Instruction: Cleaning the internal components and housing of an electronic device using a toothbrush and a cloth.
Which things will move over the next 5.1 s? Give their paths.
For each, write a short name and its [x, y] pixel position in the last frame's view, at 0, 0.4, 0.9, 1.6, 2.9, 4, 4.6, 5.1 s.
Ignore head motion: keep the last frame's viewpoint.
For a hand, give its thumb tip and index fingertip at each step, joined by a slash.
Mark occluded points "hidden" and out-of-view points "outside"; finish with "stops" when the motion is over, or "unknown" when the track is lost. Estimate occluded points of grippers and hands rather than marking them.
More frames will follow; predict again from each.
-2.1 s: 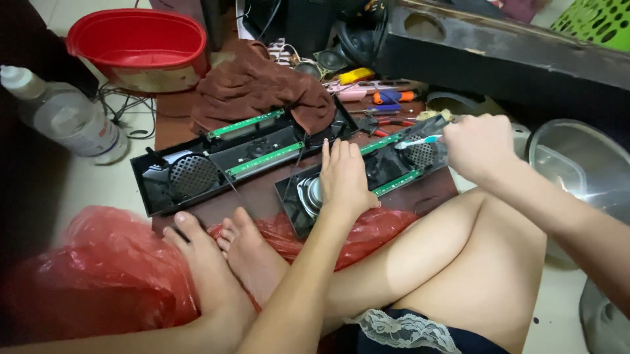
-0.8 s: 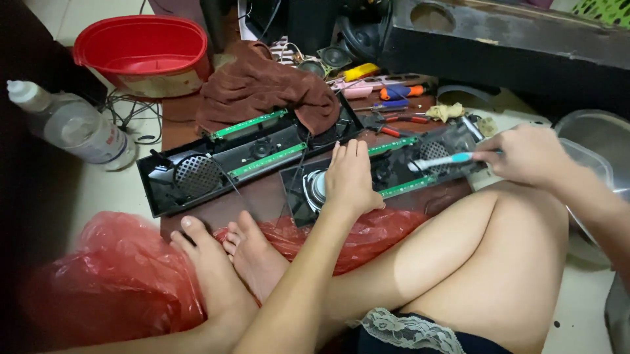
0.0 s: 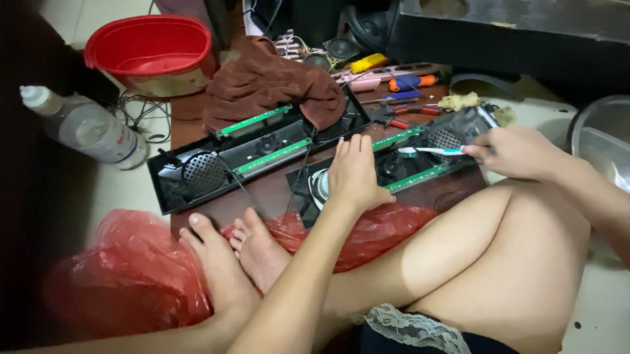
white and teal toothbrush: [448, 151] [479, 140] [431, 163] hidden [426, 151] [415, 174] [414, 168] [410, 178]
black speaker panel with silver driver: [388, 167] [388, 164] [389, 164] [411, 151] [400, 168] [393, 166] [389, 166] [393, 174]
left hand: [388, 198]/[369, 149] [390, 196]/[367, 148] [398, 202]/[367, 147] [390, 207]/[373, 153] [388, 221]/[374, 157] [386, 219]/[368, 157] [384, 216]/[367, 158] [376, 193]/[378, 154]
right hand: [471, 151]/[481, 160] [504, 141]/[527, 157] [436, 178]/[444, 183] [391, 164]/[386, 161] [407, 175]/[413, 178] [436, 206]/[431, 207] [419, 199]/[422, 205] [422, 213]/[422, 209]

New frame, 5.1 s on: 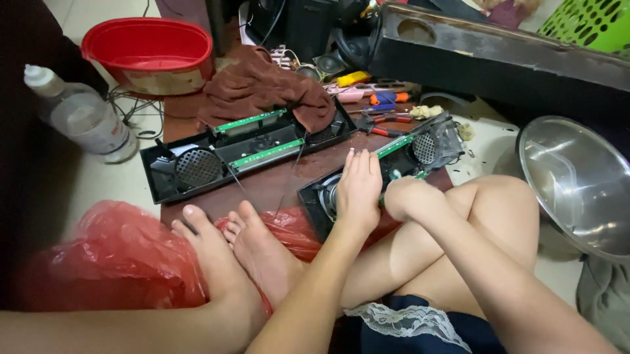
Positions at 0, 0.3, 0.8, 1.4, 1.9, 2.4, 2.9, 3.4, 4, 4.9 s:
white and teal toothbrush: [397, 176] [394, 180] [390, 188] [424, 178] [417, 183] [454, 154] [427, 158] [412, 168] [424, 197] [396, 131]
black speaker panel with silver driver: [384, 171] [381, 169] [379, 165] [375, 176] [375, 175] [364, 149] [382, 144] [380, 144] [379, 144] [379, 173]
left hand: [368, 189]/[371, 152] [365, 205]/[370, 154] [375, 211]/[360, 153] [361, 208]/[366, 151] [363, 210]/[354, 154] [375, 174]/[330, 143] [394, 166]/[348, 158] [392, 162]/[344, 154] [386, 163]/[344, 165] [401, 204]/[341, 165]
right hand: [408, 207]/[407, 205] [403, 203]/[403, 215] [407, 201]/[407, 202] [449, 181]/[444, 180] [436, 186]/[442, 189] [466, 179]/[466, 171] [427, 178]/[431, 161] [413, 187]/[412, 176] [431, 230]/[428, 207] [414, 136]/[416, 136]

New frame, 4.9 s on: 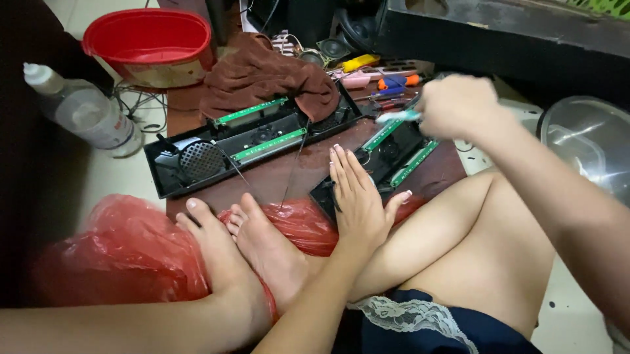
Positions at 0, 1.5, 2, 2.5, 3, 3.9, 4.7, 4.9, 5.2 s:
white and teal toothbrush: [408, 116] [409, 121] [501, 125] [610, 191] [609, 177] outside outside [606, 171] [627, 161]
black speaker panel with silver driver: [390, 160] [390, 157] [395, 147] [399, 152] stops
left hand: [412, 193]/[349, 152] [398, 197]/[350, 151] [410, 156]/[387, 126] [542, 126]/[526, 162] [512, 126]/[490, 158] [444, 115]/[429, 143] [405, 109]/[388, 128] [365, 94]/[352, 115] [328, 94]/[317, 115]
right hand: [427, 121]/[431, 120] [427, 125]/[428, 125] [531, 143]/[505, 137] [622, 211]/[618, 201] [624, 195]/[620, 187] outside outside [614, 193]/[616, 187] outside

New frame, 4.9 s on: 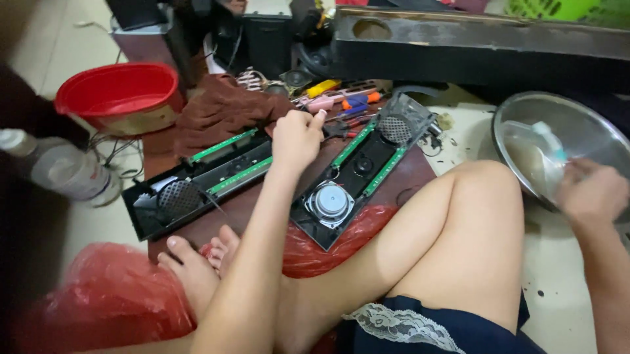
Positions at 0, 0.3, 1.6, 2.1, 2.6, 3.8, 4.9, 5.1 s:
white and teal toothbrush: [558, 153] [574, 142] [382, 162] [392, 168] [369, 190] [387, 197] [409, 146] [408, 145]
black speaker panel with silver driver: [362, 168] [362, 168] [362, 168] [367, 166] [360, 170] [359, 169] [382, 170] [382, 170]
brown cloth: [228, 112] [228, 112] [228, 112] [228, 112] [228, 112] [228, 112] outside [140, 7]
left hand: [319, 115]/[312, 135] [285, 119]/[279, 140] [298, 169]/[283, 169] [329, 202]/[302, 188] [288, 178]/[275, 177] [282, 203]/[264, 186] outside outside
right hand: [569, 173]/[571, 167] [586, 162]/[590, 157] [405, 173]/[397, 167] [416, 169]/[413, 168] [389, 190]/[382, 184] [411, 194]/[411, 192] [435, 159]/[428, 155] [435, 158]/[428, 154]

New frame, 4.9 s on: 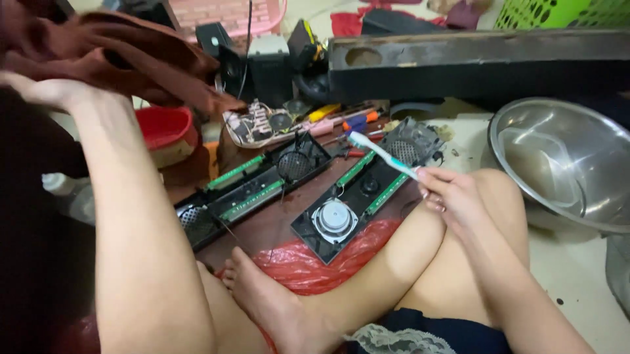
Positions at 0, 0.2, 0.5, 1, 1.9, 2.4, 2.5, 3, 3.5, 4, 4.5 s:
white and teal toothbrush: [394, 162] [392, 162] [389, 166] [384, 167] [382, 206] [375, 217] [369, 222] [368, 216] [371, 210] [360, 213] [349, 232]
brown cloth: [118, 54] [145, 73] [180, 158] [318, 216] [285, 222] [283, 223] [282, 220] [282, 218] [287, 217] [284, 216] [281, 217]
left hand: [7, 70]/[29, 24] [81, 26]/[99, 11] [177, 94]/[181, 95] [339, 213]/[342, 217] [347, 268]/[283, 209] [335, 271]/[285, 201] [335, 268]/[283, 198] [336, 267]/[286, 200] [337, 258]/[290, 198] [334, 257]/[289, 198] [338, 263]/[289, 199]
right hand: [418, 172]/[413, 169] [418, 172]/[413, 169] [416, 174]/[410, 170] [407, 173]/[406, 173] [396, 201]/[398, 194] [394, 212]/[396, 214] [389, 216]/[389, 220] [378, 210]/[377, 216] [388, 210]/[380, 205] [378, 208]/[375, 202] [369, 228]/[374, 239]

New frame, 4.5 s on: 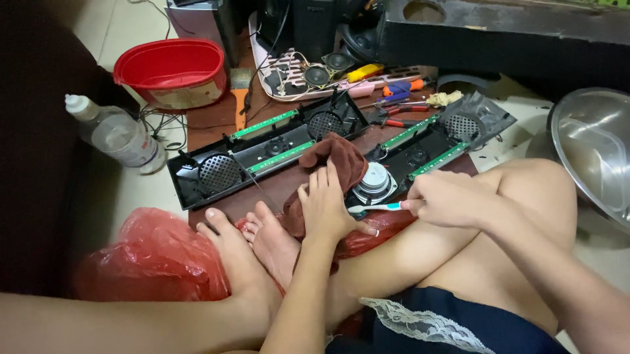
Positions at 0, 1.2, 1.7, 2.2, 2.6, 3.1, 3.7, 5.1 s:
white and teal toothbrush: [392, 206] [377, 219] [365, 202] [360, 206] [365, 215] [357, 186] [359, 201] [348, 149]
black speaker panel with silver driver: [416, 157] [423, 158] [430, 161] [431, 165] [429, 166] [431, 162] [427, 162] [422, 165]
brown cloth: [325, 179] [315, 188] [331, 193] [332, 190] [329, 194] [330, 191] [329, 191] [340, 213]
left hand: [373, 236]/[330, 163] [296, 192]/[281, 173] [345, 186]/[325, 183] [334, 187]/[326, 182] [333, 188]/[326, 183] [334, 184]/[326, 181] [333, 186]/[323, 182] [344, 212]/[327, 200]
right hand: [416, 205]/[417, 218] [384, 239]/[391, 251] [368, 205]/[370, 220] [365, 224]/[371, 230] [375, 230]/[378, 236] [368, 202]/[370, 210] [369, 221]/[369, 224] [351, 145]/[363, 131]

